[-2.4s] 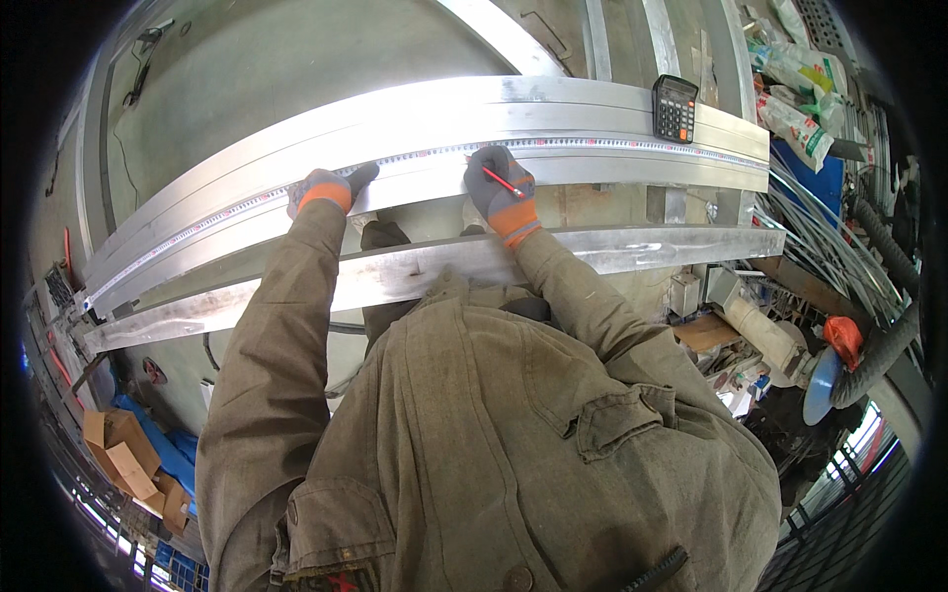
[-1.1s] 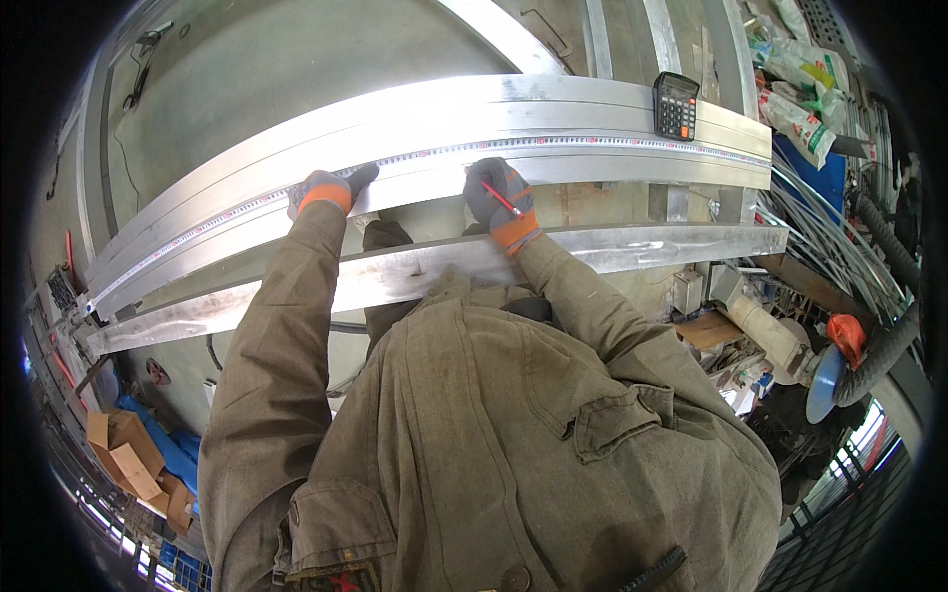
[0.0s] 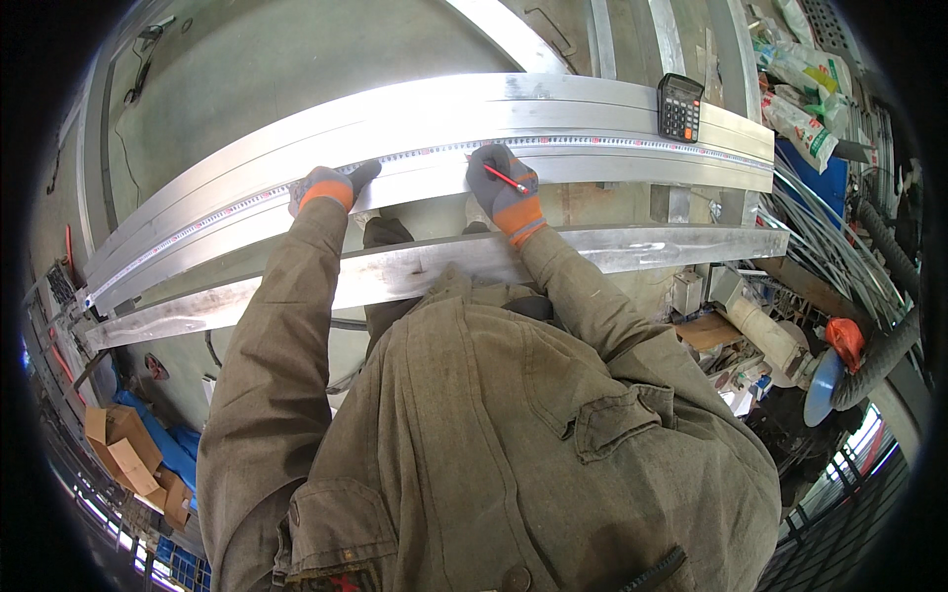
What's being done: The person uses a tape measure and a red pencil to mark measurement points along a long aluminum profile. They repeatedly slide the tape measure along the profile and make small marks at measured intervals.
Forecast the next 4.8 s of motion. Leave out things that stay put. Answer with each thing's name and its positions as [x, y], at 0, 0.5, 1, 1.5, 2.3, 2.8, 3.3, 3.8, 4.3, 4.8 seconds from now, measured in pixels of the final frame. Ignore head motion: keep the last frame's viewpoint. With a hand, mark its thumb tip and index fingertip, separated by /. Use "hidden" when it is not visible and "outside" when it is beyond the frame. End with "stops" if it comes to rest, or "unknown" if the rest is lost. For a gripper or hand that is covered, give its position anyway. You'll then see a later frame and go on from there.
red pencil: [502, 176] [505, 171] [613, 173] [683, 152] hidden hidden [553, 27] [351, 74] [403, 58] [522, 197]
black calculator: [680, 108] [680, 108] [680, 108] [680, 108] [673, 107] [673, 110] [497, 63] [309, 122] [300, 126] [300, 126]
left hand: [374, 169]/[331, 184] [376, 166]/[328, 186] [371, 166]/[323, 189] [351, 171]/[318, 197] [355, 170]/[321, 196] [371, 170]/[321, 188] [314, 187]/[290, 204] [258, 206]/[203, 225] [267, 204]/[207, 225] [263, 194]/[213, 215]
right hand: [472, 162]/[477, 161] [473, 160]/[477, 159] [608, 149]/[611, 136] [680, 148]/[694, 137] [692, 79]/[690, 70] [692, 81]/[692, 74] [548, 41]/[548, 43] [345, 64]/[340, 61] [385, 53]/[384, 43] [498, 173]/[496, 166]

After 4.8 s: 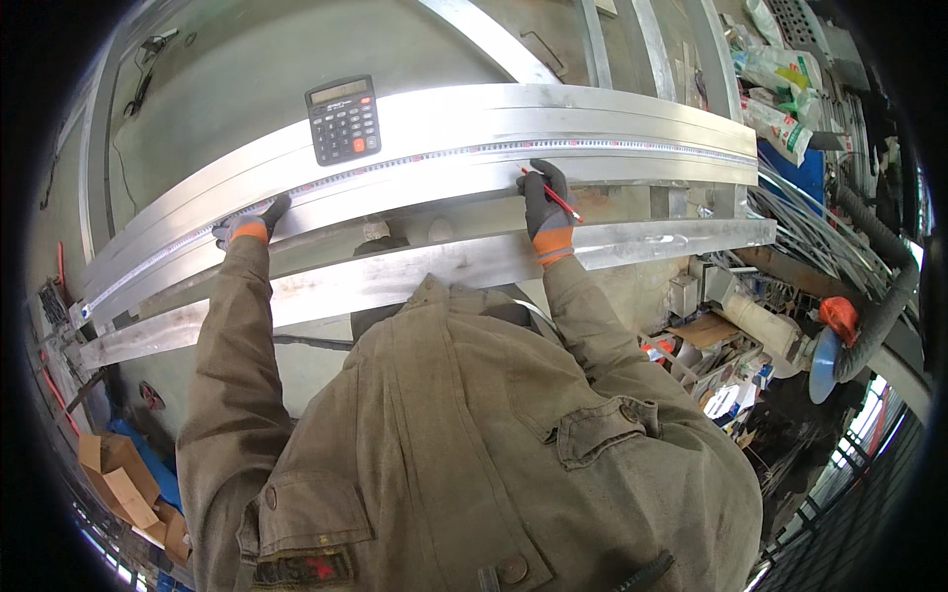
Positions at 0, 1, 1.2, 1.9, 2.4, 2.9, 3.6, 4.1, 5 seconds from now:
red pencil: [552, 194] [509, 175] [509, 174] [510, 175] [505, 174] [501, 173] [500, 172] [502, 170] [419, 181]
left hand: [285, 199]/[227, 221] [287, 200]/[239, 205] [289, 199]/[240, 205] [290, 199]/[239, 209] stops
right hand: [531, 172]/[527, 167] [483, 162]/[486, 159] [483, 157]/[486, 157] [482, 158]/[486, 157] [478, 159]/[481, 159] [475, 161]/[478, 161] [473, 162]/[475, 160] [475, 163]/[478, 162] [400, 166]/[393, 146]

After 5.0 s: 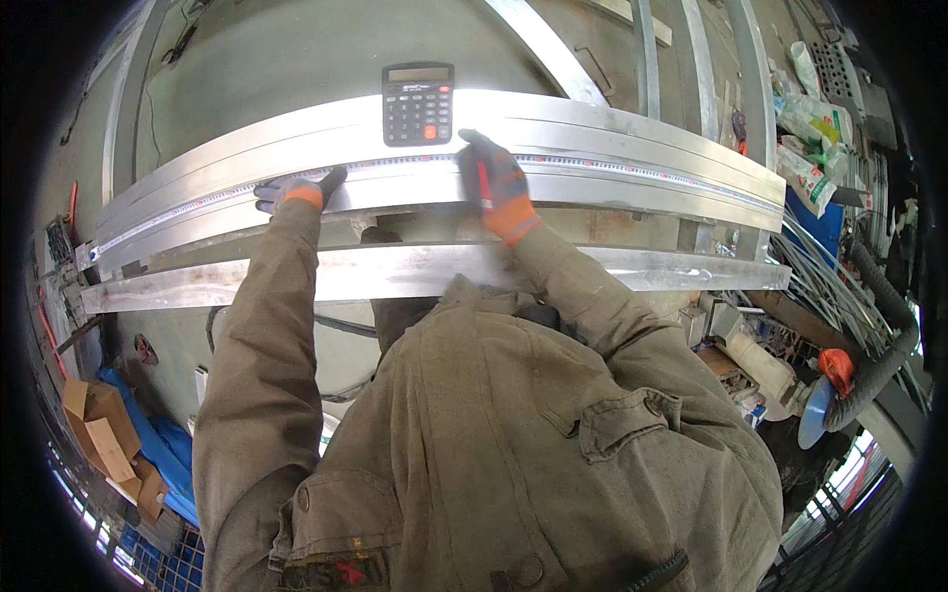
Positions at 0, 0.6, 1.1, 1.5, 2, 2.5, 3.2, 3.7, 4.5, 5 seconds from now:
red pencil: [483, 179] [529, 202] [537, 193] [527, 186] [522, 186] [522, 186] [521, 185] [519, 185] [527, 186] [469, 234]
right hand: [467, 162]/[462, 140] [512, 184]/[516, 178] [512, 177]/[515, 175] [501, 172]/[505, 169] [495, 174]/[499, 171] [494, 174]/[498, 171] [494, 174]/[497, 170] [492, 173]/[495, 171] [496, 175]/[495, 171] [448, 212]/[444, 198]

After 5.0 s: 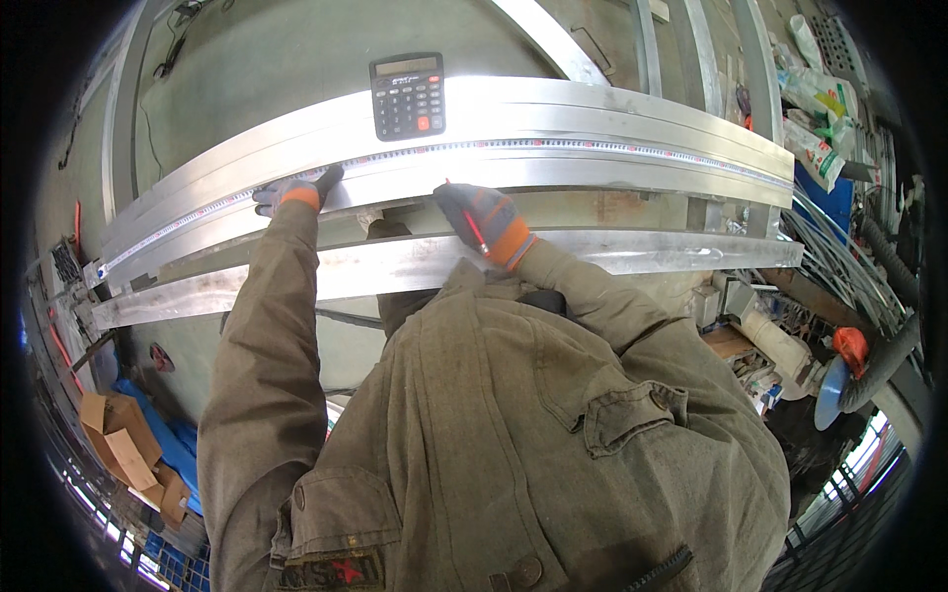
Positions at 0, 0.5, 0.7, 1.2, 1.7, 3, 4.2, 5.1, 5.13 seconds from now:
red pencil: [471, 223] [465, 182] [466, 170] [473, 175] [484, 194] [475, 181] [480, 173] [463, 167] [463, 168]
left hand: [343, 171]/[275, 179] [350, 170]/[280, 178] [353, 169]/[282, 178] [348, 171]/[275, 184] [309, 180]/[240, 200] [292, 186]/[231, 202] stops
right hand: [449, 203]/[443, 189] [459, 174]/[452, 147] [456, 165]/[453, 132] [457, 162]/[455, 131] [464, 174]/[469, 162] [449, 165]/[453, 166] [454, 160]/[456, 164] [449, 146]/[444, 126] [449, 148]/[446, 128]

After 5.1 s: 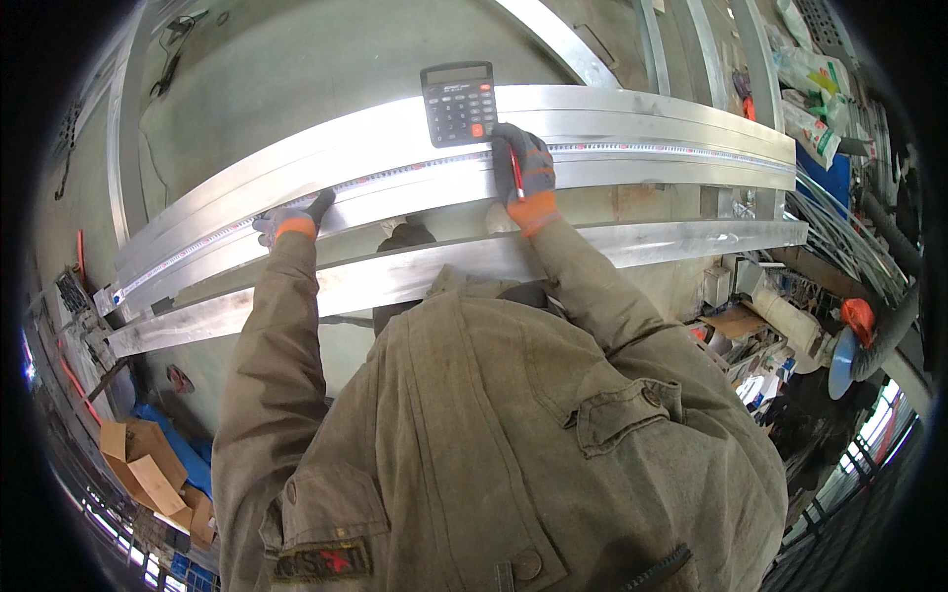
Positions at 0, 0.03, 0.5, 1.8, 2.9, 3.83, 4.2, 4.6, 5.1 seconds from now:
red pencil: [517, 172] [517, 173] [488, 214] [491, 188] [494, 182] [488, 178] [492, 179] [493, 175] [513, 164]
left hand: [335, 194]/[263, 218] [335, 193]/[264, 218] [338, 194]/[269, 213] [341, 187]/[296, 201] [341, 187]/[292, 195] stops
right hand: [501, 152]/[497, 133] [502, 154]/[497, 135] [465, 192]/[470, 182] [461, 175]/[465, 171] [464, 170]/[467, 169] [462, 170]/[464, 168] [461, 169]/[463, 167] [466, 171]/[466, 167] [503, 147]/[501, 126]

